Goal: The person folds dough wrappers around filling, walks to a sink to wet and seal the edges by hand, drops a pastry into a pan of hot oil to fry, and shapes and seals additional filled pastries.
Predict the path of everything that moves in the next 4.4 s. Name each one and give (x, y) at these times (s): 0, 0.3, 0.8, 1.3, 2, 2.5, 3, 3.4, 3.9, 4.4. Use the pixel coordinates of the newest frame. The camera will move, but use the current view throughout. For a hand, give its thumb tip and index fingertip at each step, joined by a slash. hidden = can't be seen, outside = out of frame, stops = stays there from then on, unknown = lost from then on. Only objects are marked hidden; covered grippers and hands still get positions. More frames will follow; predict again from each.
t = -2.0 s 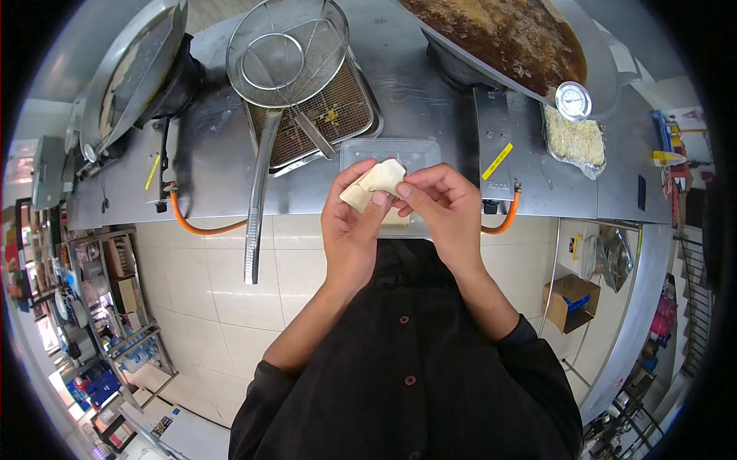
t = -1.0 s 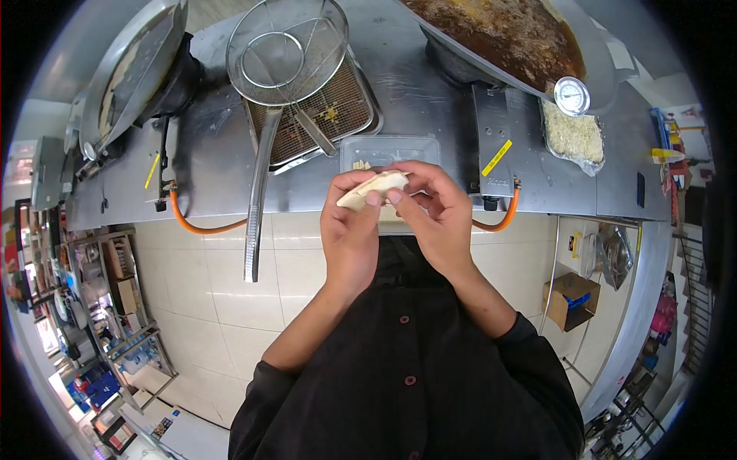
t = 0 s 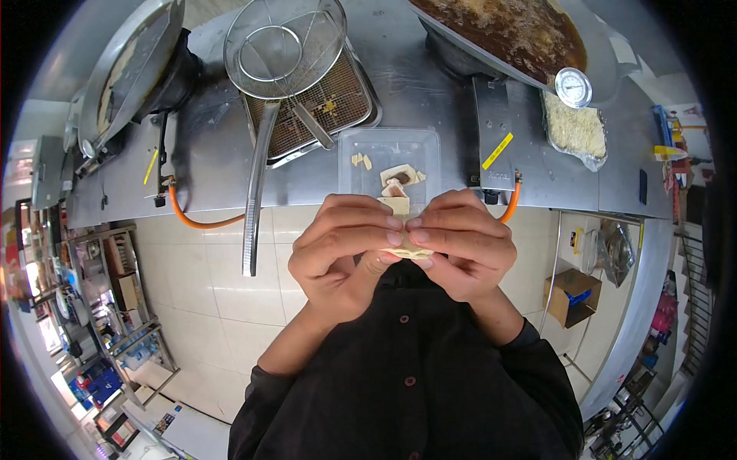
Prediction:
folded filled dough wrapper: (408, 248) (420, 273) (409, 205) (406, 192) (299, 195) (311, 209) (318, 202) (321, 196) (341, 188) (375, 203)
left hand: (408, 252)/(397, 235) (419, 269)/(408, 256) (409, 208)/(407, 191) (393, 192)/(394, 181) (297, 184)/(299, 178) (308, 200)/(314, 189) (318, 193)/(326, 184) (307, 183)/(329, 177) (312, 180)/(340, 163) (362, 186)/(383, 174)
right hand: (411, 253)/(412, 229) (418, 264)/(423, 248) (431, 193)/(430, 162) (434, 186)/(429, 164) (400, 171)/(399, 158) (365, 167)/(360, 162) (368, 186)/(359, 182) (349, 196)/(351, 191) (356, 188)/(357, 193) (383, 196)/(387, 181)

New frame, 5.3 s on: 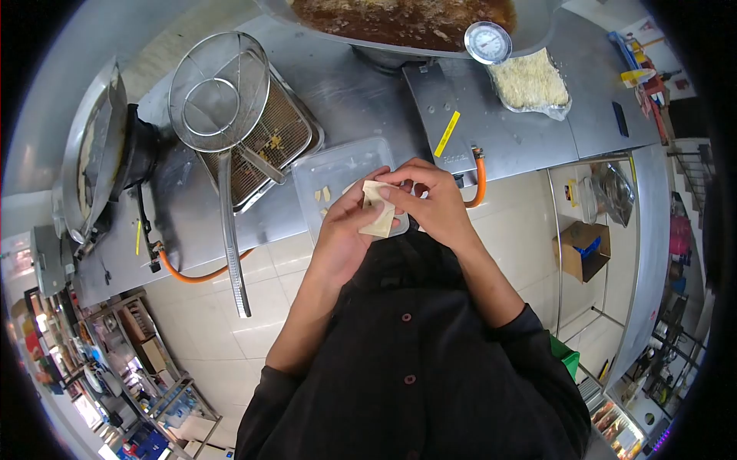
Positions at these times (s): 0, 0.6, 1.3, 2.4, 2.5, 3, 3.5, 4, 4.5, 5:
folded filled dough wrapper: (379, 208) (368, 215) (385, 218) (334, 205) (339, 200) (334, 189) (332, 193) (334, 190) stops
left hand: (377, 198)/(386, 172) (345, 190)/(375, 172) (357, 187)/(398, 172) (324, 198)/(319, 170) (325, 204)/(322, 177) (342, 202)/(335, 186) (337, 203)/(332, 192) (336, 197)/(333, 187) (333, 192)/(328, 178) (334, 188)/(335, 176)
right hand: (385, 195)/(382, 182) (392, 205)/(381, 187) (411, 209)/(396, 187) (346, 223)/(347, 185) (351, 215)/(348, 185) (354, 200)/(351, 182) (350, 201)/(352, 191) (349, 199)/(354, 191) (365, 177)/(367, 164) (361, 183)/(364, 179)

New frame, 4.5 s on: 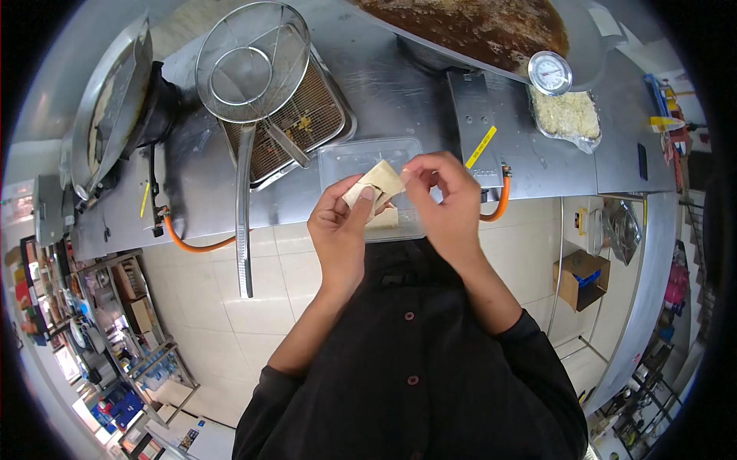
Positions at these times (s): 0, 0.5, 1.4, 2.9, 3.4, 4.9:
folded filled dough wrapper: (374, 187) (374, 189) (372, 180) (397, 188) (401, 184) (370, 204)
left hand: (369, 191)/(364, 175) (370, 187)/(371, 173) (342, 177)/(365, 169) (395, 195)/(390, 169) (393, 193)/(392, 166) (362, 201)/(368, 198)
right hand: (405, 182)/(409, 169) (399, 187)/(402, 183) (406, 186)/(403, 176) (412, 202)/(398, 160) (412, 200)/(404, 155) (372, 205)/(369, 191)

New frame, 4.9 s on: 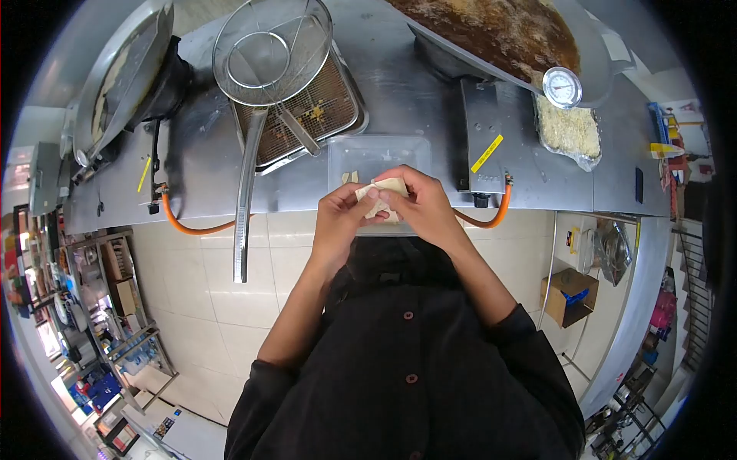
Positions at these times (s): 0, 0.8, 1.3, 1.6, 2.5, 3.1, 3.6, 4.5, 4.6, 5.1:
folded filled dough wrapper: (381, 194) (296, 194) (313, 197) (318, 195) (350, 200) (344, 203) (412, 233) (506, 432) (507, 445) outside
small dough scrap: hidden hidden hidden hidden hidden hidden (427, 261) (484, 447) (486, 459) outside
left hand: (374, 190)/(378, 189) (291, 201)/(290, 195) (309, 200)/(315, 191) (318, 202)/(322, 192) (369, 217)/(364, 201) (359, 219)/(354, 202) (416, 258)/(422, 239) (510, 433)/(507, 430) (511, 447)/(507, 443) outside
right hand: (383, 195)/(381, 182) (355, 214)/(350, 207) (369, 180)/(364, 171) (364, 176)/(362, 169) (376, 214)/(374, 205) (383, 217)/(381, 204) (434, 262)/(430, 260) (486, 450)/(485, 447) outside/(485, 459) outside

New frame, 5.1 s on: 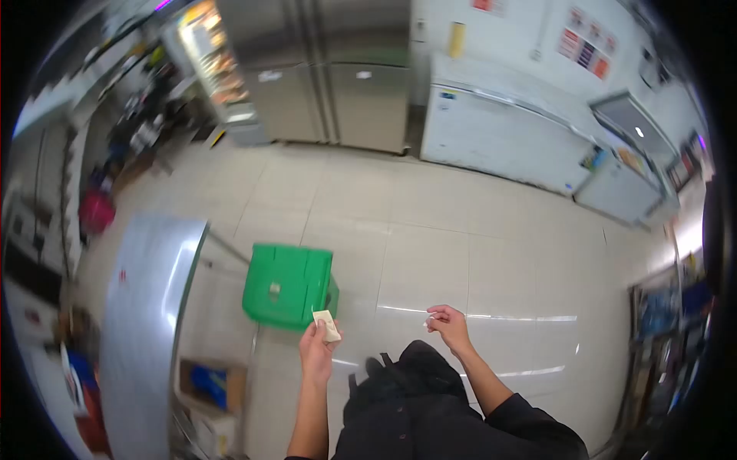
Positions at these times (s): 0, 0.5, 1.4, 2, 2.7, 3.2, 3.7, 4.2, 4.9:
folded filled dough wrapper: (326, 327) (328, 152) (208, 96) (168, 117) (158, 90) (155, 89) (157, 87) (161, 84) (164, 82)
small dough scrap: (428, 322) (398, 160) (225, 90) (175, 96) hidden hidden hidden hidden hidden
left hand: (319, 322)/(328, 320) (325, 151)/(330, 150) (209, 93)/(210, 95) (168, 116)/(169, 117) (159, 89)/(159, 89) (156, 88)/(156, 88) (158, 86)/(158, 87) (162, 83)/(162, 84) (165, 81)/(165, 82)
right hand: (430, 321)/(429, 312) (403, 155)/(402, 158) (227, 88)/(226, 89) (176, 94)/(175, 96) (178, 87)/(178, 87) (173, 80)/(173, 81) (187, 72)/(187, 74) (189, 73)/(188, 75) (187, 81)/(189, 82)

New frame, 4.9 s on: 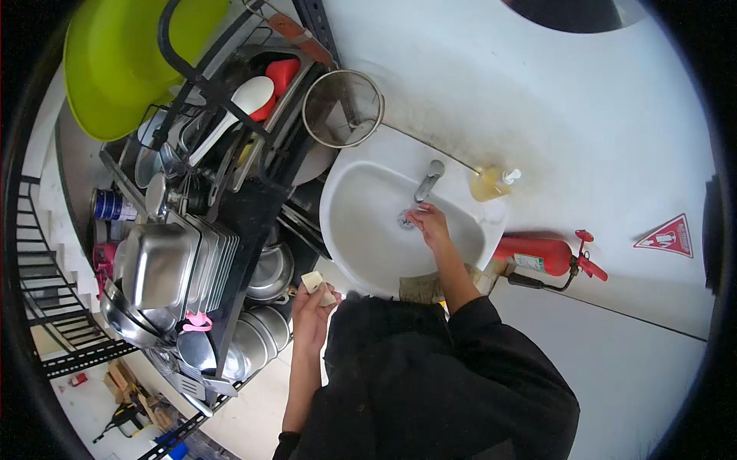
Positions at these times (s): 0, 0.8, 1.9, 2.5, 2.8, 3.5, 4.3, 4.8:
folded filled dough wrapper: (318, 287) (329, 274) (377, 232) (411, 206) (411, 208) (398, 238) (382, 276) (378, 275)
left hand: (320, 286)/(321, 280) (333, 272)/(334, 266) (379, 230)/(382, 223) (413, 200)/(415, 199) (405, 196)/(414, 196) (390, 230)/(406, 228) (383, 281)/(387, 254) (390, 291)/(383, 255)
right hand: (415, 211)/(417, 205) (413, 206)/(407, 208) (428, 183)/(429, 168) (429, 180)/(427, 171) (427, 186)/(424, 177) (433, 226)/(429, 211) (398, 286)/(390, 253) (394, 285)/(391, 253)

